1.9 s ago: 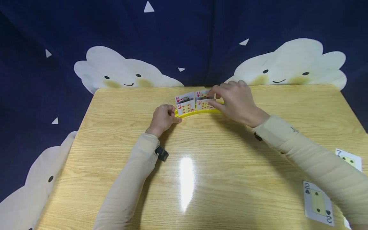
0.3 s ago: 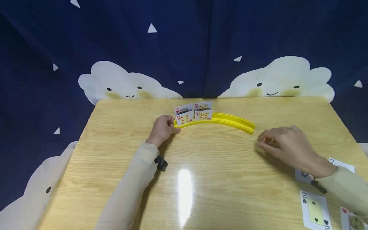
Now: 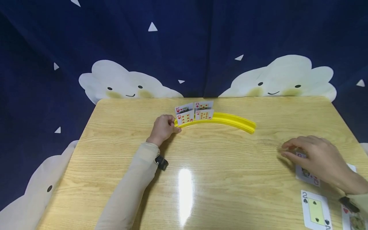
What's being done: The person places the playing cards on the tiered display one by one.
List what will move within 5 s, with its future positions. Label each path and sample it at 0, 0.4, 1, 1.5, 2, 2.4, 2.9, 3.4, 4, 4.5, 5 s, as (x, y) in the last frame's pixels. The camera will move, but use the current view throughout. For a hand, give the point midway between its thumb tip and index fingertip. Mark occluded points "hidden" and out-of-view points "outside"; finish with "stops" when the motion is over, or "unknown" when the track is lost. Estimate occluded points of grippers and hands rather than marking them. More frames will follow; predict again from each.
queen of diamonds playing card: (307, 171) (307, 171) (308, 169) (307, 168) (306, 169) (300, 160) (272, 133) (244, 113) (230, 106) (226, 107) (225, 108)
right hand: (283, 151) (302, 164) (306, 161) (309, 158) (311, 158) (311, 149) (278, 124) (247, 106) (232, 98) (227, 100) (227, 101)

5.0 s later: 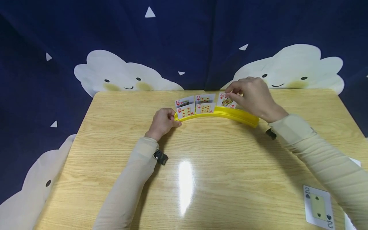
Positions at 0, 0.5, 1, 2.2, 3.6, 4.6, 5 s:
two of spades playing card: (319, 206) (319, 206) (319, 206) (319, 206) (318, 206) (299, 188) (277, 165)
right hand: (229, 94) (232, 92) (241, 99) (274, 151) (307, 196) (302, 175) (282, 152)

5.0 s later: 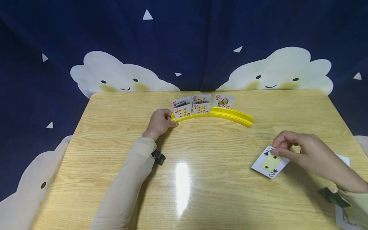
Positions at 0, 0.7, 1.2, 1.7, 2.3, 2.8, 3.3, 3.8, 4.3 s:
two of spades playing card: (271, 162) (242, 126) (230, 112) (225, 108) (221, 109) stops
right hand: (276, 150) (247, 117) (232, 104) (226, 101) (221, 104) (221, 105) (227, 104) (250, 118) (262, 129)

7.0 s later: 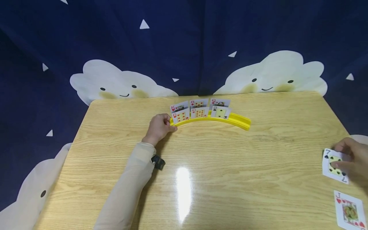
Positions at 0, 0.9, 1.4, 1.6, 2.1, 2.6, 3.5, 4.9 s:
seven of spades playing card: hidden (263, 111) (248, 108) stops

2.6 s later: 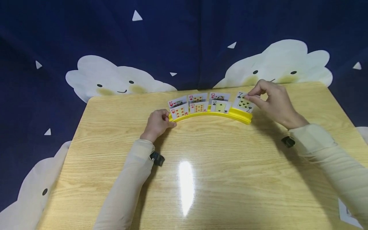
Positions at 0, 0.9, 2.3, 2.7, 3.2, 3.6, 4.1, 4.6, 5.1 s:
jack of hearts playing card: (348, 214) (348, 214) (348, 214) (348, 214) (363, 211) (343, 198) (296, 167) (252, 116) (242, 113)
right hand: (250, 97) (253, 99) (325, 175) (336, 191) (339, 192) unknown

